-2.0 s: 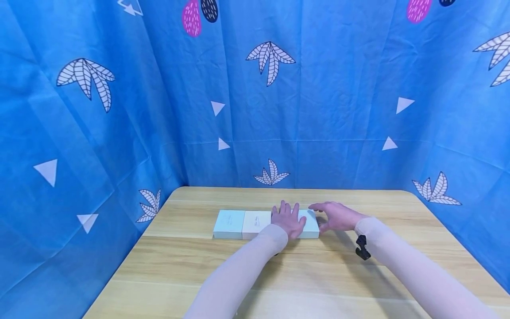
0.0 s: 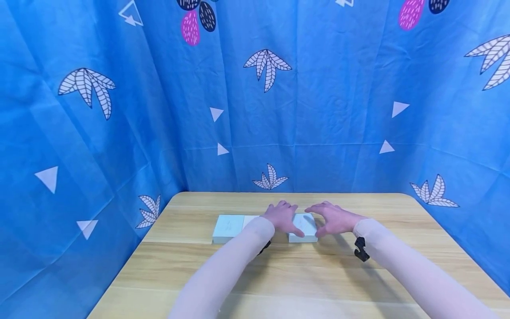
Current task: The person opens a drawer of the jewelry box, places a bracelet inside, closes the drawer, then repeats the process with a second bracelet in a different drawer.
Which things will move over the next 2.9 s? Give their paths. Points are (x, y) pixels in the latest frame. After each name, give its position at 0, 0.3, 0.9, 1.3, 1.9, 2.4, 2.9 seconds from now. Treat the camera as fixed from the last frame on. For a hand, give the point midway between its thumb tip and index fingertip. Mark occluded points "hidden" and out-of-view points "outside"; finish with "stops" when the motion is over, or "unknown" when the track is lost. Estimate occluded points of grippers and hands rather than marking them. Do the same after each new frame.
pale blue jewelry box with drawer: (303, 228) (302, 227) (302, 227) (299, 228) (292, 228) (288, 228) (286, 229)
left hand: (298, 221) (296, 224) (295, 224) (292, 224) (286, 224) (281, 224) (278, 225)
right hand: (308, 224) (307, 226) (307, 226) (304, 226) (297, 226) (293, 227) (289, 228)

